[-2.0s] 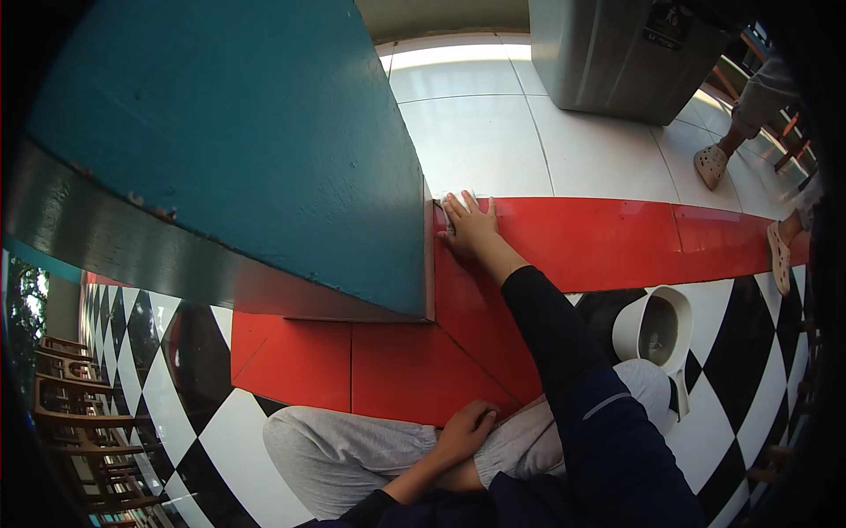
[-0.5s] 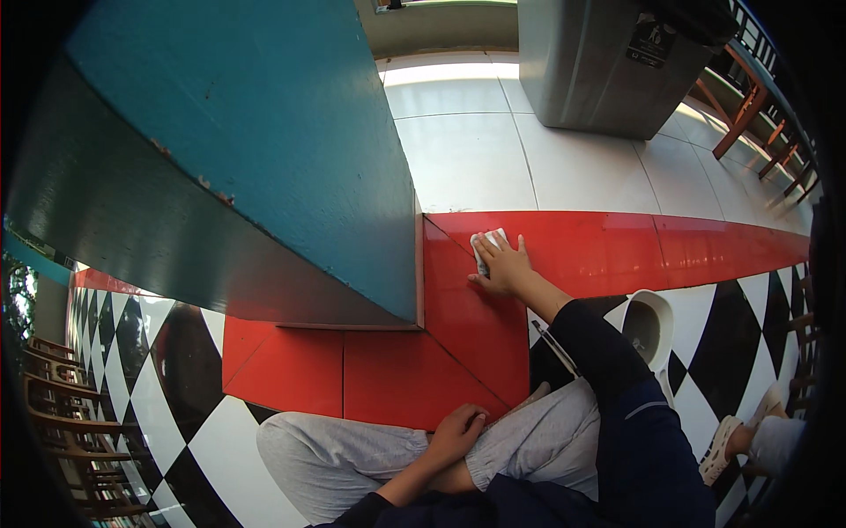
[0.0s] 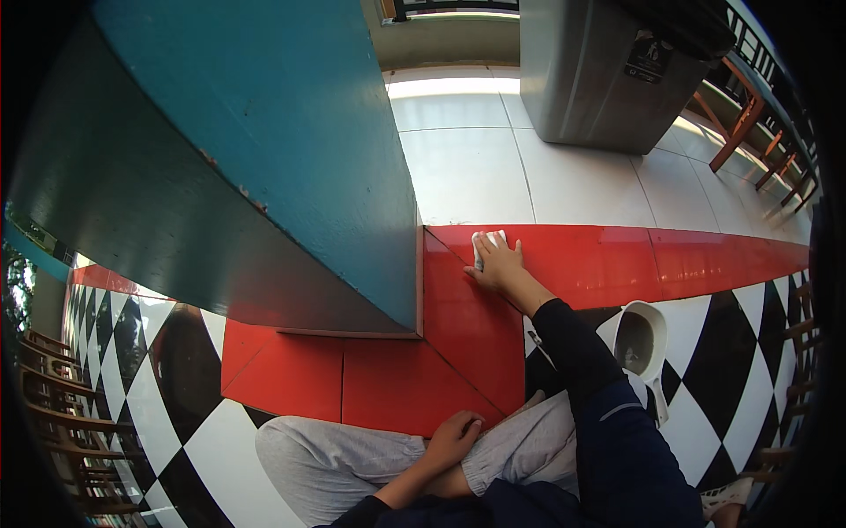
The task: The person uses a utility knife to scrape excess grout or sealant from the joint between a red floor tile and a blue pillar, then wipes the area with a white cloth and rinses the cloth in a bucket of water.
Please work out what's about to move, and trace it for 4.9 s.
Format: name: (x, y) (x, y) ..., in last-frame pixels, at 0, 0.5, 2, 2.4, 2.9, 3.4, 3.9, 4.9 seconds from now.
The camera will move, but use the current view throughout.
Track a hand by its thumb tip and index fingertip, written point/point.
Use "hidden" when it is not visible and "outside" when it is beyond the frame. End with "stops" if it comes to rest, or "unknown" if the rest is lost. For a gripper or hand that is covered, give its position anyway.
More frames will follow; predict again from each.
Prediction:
white folded cloth: (488, 248) (493, 237) (464, 239) (484, 259) (474, 258) (471, 333) (487, 351) (487, 351)
left hand: (481, 423)/(482, 421) (482, 421)/(484, 419) (479, 424)/(482, 420) (480, 423)/(483, 420) (474, 418)/(477, 414) (460, 407)/(460, 401) (350, 452)/(360, 446) (368, 494)/(358, 479)

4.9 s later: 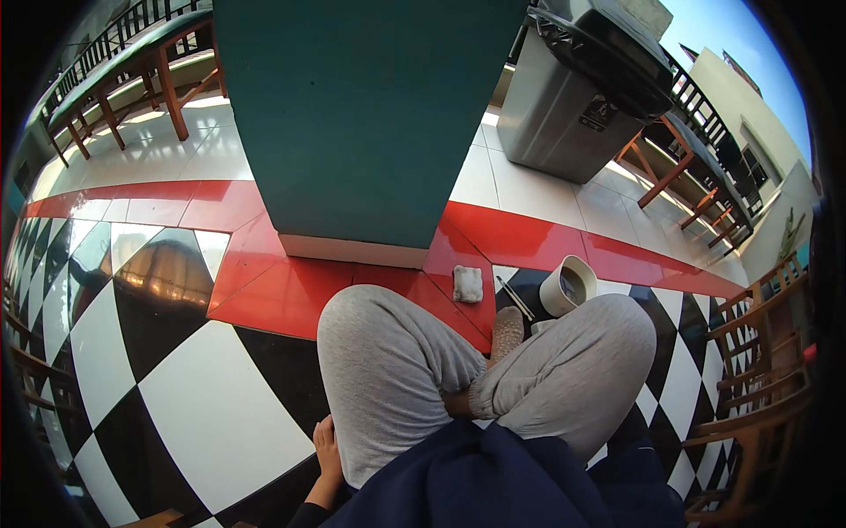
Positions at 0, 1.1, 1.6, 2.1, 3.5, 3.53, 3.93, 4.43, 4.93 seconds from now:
white plastic water dipper: (568, 286) (563, 268) (561, 256) (558, 250) stops
small white sponge block: hidden (559, 338) hidden hidden hidden hidden hidden (526, 204) (503, 235)
long white sponge block: (590, 363) (590, 363) hidden hidden hidden hidden (605, 257) (560, 219) (527, 231)
left hand: (348, 435)/(337, 418) (339, 438)/(338, 431) (330, 436)/(317, 418) (329, 360)/(314, 348) (451, 337)/(450, 330) (457, 337)/(456, 330) (471, 337)/(473, 324) (397, 386)/(397, 379) (412, 423)/(403, 404)
right hand: (519, 403)/(527, 386) (572, 297)/(584, 301) (580, 312)/(577, 292) (590, 286)/(578, 272) (564, 372)/(561, 363) (566, 368)/(563, 358) (610, 263)/(613, 254) (559, 211)/(560, 191) (520, 244)/(517, 222)

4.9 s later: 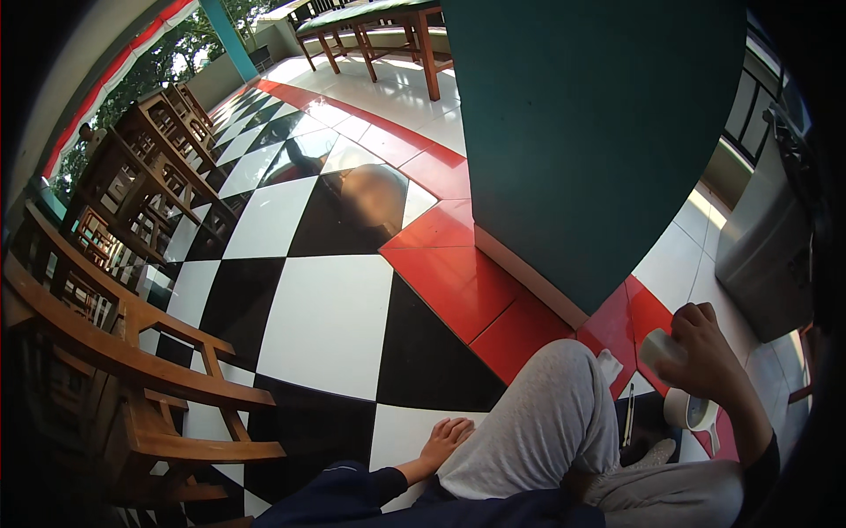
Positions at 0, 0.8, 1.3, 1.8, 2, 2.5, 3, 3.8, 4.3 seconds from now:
white plastic water dipper: (690, 408) (690, 408) (690, 408) (690, 408) (690, 408) (700, 386) (696, 378) (697, 357) (697, 357)
utility knife: (629, 414) (629, 414) (629, 414) (629, 414) (629, 414) (629, 414) (629, 414) (630, 402) (623, 397)
small white sponge block: (654, 348) (604, 364) (618, 335) (588, 357) (631, 343) (640, 348) stops
long white sponge block: (668, 359) (625, 353) (652, 346) (623, 372) (677, 345) (727, 335) (719, 339) (715, 350) (685, 360)
left hand: (461, 447)/(470, 428) (463, 449)/(468, 432) (464, 387)/(463, 376) (604, 385)/(601, 376) (616, 404)/(610, 394) (676, 391)/(660, 384) (672, 380)/(663, 367) (638, 396)/(631, 385) (615, 412)/(610, 405)
right hand: (660, 368)/(675, 343) (618, 366)/(625, 344) (629, 347)/(637, 335) (604, 373)/(607, 348) (663, 348)/(656, 327) (710, 338)/(711, 319) (703, 345)/(707, 325) (699, 351)/(702, 321) (667, 365)/(670, 335)

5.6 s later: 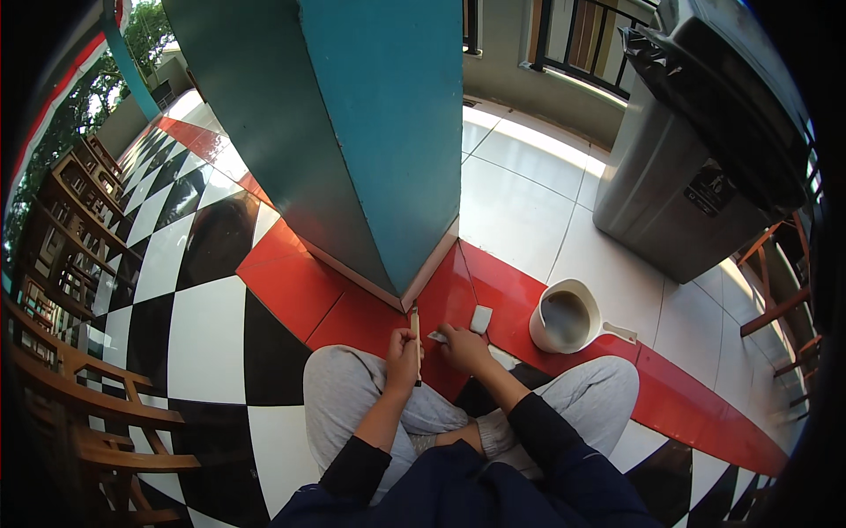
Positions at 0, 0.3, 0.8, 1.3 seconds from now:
white folded cloth: (440, 335) (548, 289) (550, 307) (574, 286)
utility knife: (416, 343) (431, 343) (445, 353) (449, 353)
left hand: (417, 340)/(417, 336) (419, 345)/(420, 339) (436, 356)/(439, 351) (437, 356)/(440, 352)
right hand: (446, 348)/(442, 330) (544, 303)/(536, 284) (557, 316)/(561, 298) (563, 273)/(572, 285)

